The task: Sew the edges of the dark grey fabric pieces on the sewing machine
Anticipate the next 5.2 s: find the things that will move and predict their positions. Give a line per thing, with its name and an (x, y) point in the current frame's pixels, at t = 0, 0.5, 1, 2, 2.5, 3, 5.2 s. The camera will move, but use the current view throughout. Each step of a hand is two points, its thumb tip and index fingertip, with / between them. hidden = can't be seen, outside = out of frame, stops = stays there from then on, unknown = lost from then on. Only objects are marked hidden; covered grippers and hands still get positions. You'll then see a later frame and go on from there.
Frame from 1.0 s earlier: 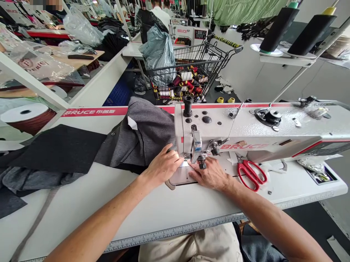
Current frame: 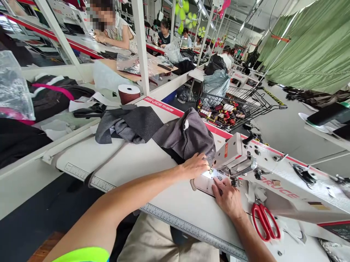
dark grey fabric hood with eyelets: (187, 136) (187, 144) hidden outside outside outside (209, 254)
left hand: (204, 167)/(206, 168) (203, 124)/(209, 126) unknown
right hand: (216, 186)/(214, 178) (202, 201)/(200, 185) (167, 219)/(279, 175) outside (238, 259)/outside (248, 253)/(242, 234) (244, 214)/(250, 226)

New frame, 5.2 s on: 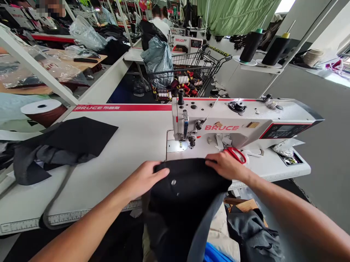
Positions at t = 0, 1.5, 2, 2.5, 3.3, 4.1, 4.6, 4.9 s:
dark grey fabric hood with eyelets: (183, 207) (188, 193) (187, 189) (187, 189) (187, 191) (194, 194) (188, 193) (186, 191)
left hand: (164, 173)/(161, 173) (176, 147)/(174, 146) (174, 144)/(174, 145) (174, 145)/(172, 146) (174, 143)/(173, 143) (183, 171)/(185, 154) (183, 179)/(185, 165) (181, 183)/(185, 168)
right hand: (205, 164)/(212, 170) (185, 165)/(182, 153) (185, 162)/(181, 150) (184, 162)/(181, 150) (184, 159)/(180, 148) (191, 169)/(183, 155) (191, 181)/(184, 167) (193, 183)/(185, 169)

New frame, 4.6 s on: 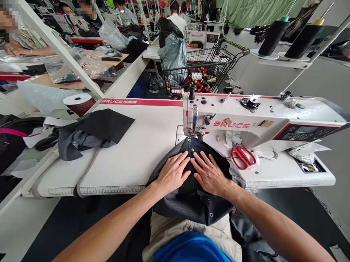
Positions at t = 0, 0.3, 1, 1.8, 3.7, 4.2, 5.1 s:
dark grey fabric hood with eyelets: (192, 186) (191, 183) (189, 180) (186, 179) (211, 183) (190, 180) (189, 179)
left hand: (188, 172)/(191, 159) (186, 175)/(191, 162) (185, 164)/(189, 153) (185, 154)/(188, 145) (211, 145)/(210, 144) (149, 170)/(147, 160) (187, 170)/(191, 156)
right hand: (196, 175)/(191, 161) (198, 177)/(191, 163) (196, 166)/(189, 154) (193, 156)/(191, 143) unknown

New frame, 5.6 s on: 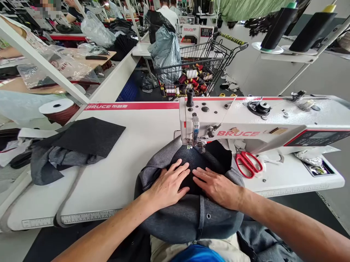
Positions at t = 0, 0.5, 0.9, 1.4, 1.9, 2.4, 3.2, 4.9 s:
dark grey fabric hood with eyelets: (190, 193) (188, 190) (186, 190) (187, 184) (187, 183) (187, 183) (186, 185) (185, 167)
left hand: (186, 187)/(191, 172) (182, 186)/(192, 173) (181, 179)/(190, 167) (181, 170)/(189, 159) (182, 168)/(190, 167) (190, 170)/(194, 163) (179, 174)/(191, 168) (179, 155)/(185, 156)
right hand: (203, 188)/(192, 180) (206, 190)/(191, 181) (203, 182)/(189, 175) (202, 171)/(189, 166) (201, 171)/(193, 170) (198, 177)/(197, 177) (199, 178)/(194, 176) unknown

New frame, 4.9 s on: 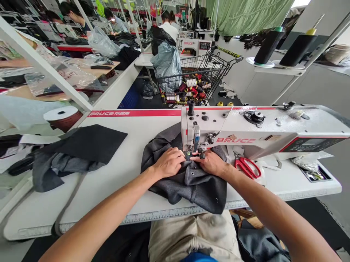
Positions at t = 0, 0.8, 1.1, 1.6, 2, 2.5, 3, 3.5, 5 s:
dark grey fabric hood with eyelets: (186, 173) (192, 205) (190, 191) (193, 190) (203, 193) (204, 190) (200, 189) (196, 189) (193, 182)
left hand: (179, 161)/(185, 162) (190, 184)/(198, 180) (186, 184)/(194, 171) (188, 180)/(192, 178) (200, 182)/(204, 174) (193, 191)/(196, 185) (192, 190)/(196, 183) (190, 185)/(190, 184) (186, 170)/(191, 163)

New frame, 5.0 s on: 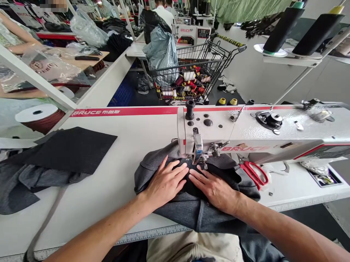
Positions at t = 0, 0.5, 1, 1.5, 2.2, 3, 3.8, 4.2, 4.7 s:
dark grey fabric hood with eyelets: (194, 193) (192, 189) (192, 187) (193, 189) (190, 182) (188, 178) (186, 175) (185, 172) (185, 169)
left hand: (185, 179)/(191, 170) (184, 177)/(194, 172) (182, 178)/(189, 175) (181, 178)/(190, 173) (179, 172)/(188, 169) (176, 167)/(187, 166) (177, 164)/(186, 164) (176, 164)/(186, 162) (176, 161)/(185, 160)
right hand: (205, 188)/(189, 177) (204, 181)/(189, 174) (202, 182)/(193, 176) (202, 183)/(193, 178) (201, 175)/(190, 170) (202, 171)/(193, 171) (201, 168)/(190, 165) (201, 166)/(193, 165) (202, 163)/(196, 165)

